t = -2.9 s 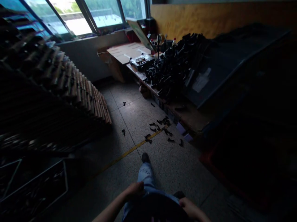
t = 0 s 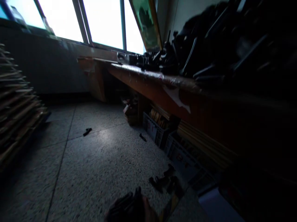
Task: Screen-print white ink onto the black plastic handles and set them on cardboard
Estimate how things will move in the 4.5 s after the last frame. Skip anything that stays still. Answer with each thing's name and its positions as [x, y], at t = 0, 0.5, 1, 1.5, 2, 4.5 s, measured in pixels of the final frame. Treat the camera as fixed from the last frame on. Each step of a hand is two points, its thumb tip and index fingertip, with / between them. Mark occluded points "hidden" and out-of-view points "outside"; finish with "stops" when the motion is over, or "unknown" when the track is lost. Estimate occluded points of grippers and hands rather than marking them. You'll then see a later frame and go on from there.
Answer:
bunch of black plastic handles: [166, 181] [166, 181] [166, 181] [166, 181] [167, 180] [149, 38]

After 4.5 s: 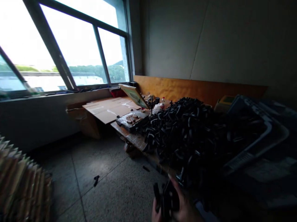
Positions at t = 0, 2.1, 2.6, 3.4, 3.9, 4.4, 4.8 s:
black plastic handle: [96, 181] [97, 179] [113, 166] hidden hidden hidden hidden
black plastic handle: [146, 168] hidden [137, 174] [161, 133] hidden hidden hidden
bunch of black plastic handles: hidden hidden hidden hidden [183, 170] [183, 170] [190, 173]
left hand: [167, 194]/[165, 183] [100, 180]/[99, 179] [113, 164]/[113, 165] [127, 131]/[131, 131] [152, 150]/[157, 152] [165, 178]/[174, 181] [185, 185]/[183, 167]

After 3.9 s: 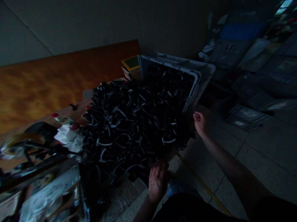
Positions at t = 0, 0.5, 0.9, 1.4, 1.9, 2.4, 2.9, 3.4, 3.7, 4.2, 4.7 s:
bunch of black plastic handles: [179, 141] [179, 141] [181, 136] [177, 134] [157, 117] [134, 84] [130, 79] hidden hidden hidden hidden
left hand: [163, 173]/[168, 166] [184, 161]/[187, 153] [187, 144]/[175, 139] [183, 138]/[170, 138] unknown
right hand: [194, 114]/[194, 113] [189, 127]/[192, 124] [183, 124]/[182, 123] [181, 128]/[178, 123] [160, 112]/[158, 105] [139, 83]/[139, 79] [137, 78]/[137, 74] [140, 127]/[129, 121] [133, 125]/[125, 122] [175, 133]/[169, 133] [154, 141]/[144, 143]

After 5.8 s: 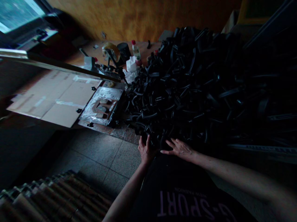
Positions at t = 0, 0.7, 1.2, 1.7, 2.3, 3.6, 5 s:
bunch of black plastic handles: [158, 145] [157, 141] [160, 136] [278, 3] [238, 43] hidden hidden
left hand: [156, 147]/[148, 136] [159, 146]/[150, 136] [164, 142]/[153, 131] [260, 34]/outside [233, 44]/[237, 28] [163, 155]/[159, 140] [170, 148]/[158, 139]
right hand: [175, 147]/[161, 151] [164, 150]/[156, 148] [164, 147]/[157, 143] [253, 50]/[269, 13] unknown

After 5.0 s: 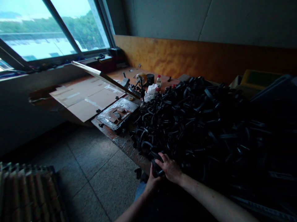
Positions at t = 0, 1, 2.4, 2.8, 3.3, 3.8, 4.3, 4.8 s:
bunch of black plastic handles: [157, 165] [222, 92] hidden hidden hidden hidden hidden hidden
bunch of black plastic handles: hidden hidden [166, 171] [165, 173] [171, 169] [230, 91] hidden hidden
right hand: [166, 168]/[155, 161] [223, 98]/[237, 88] [178, 186]/[164, 178] [173, 181]/[163, 176] [174, 175]/[166, 171] [241, 102]/[249, 95] [173, 192]/[164, 187] [192, 193]/[184, 183]

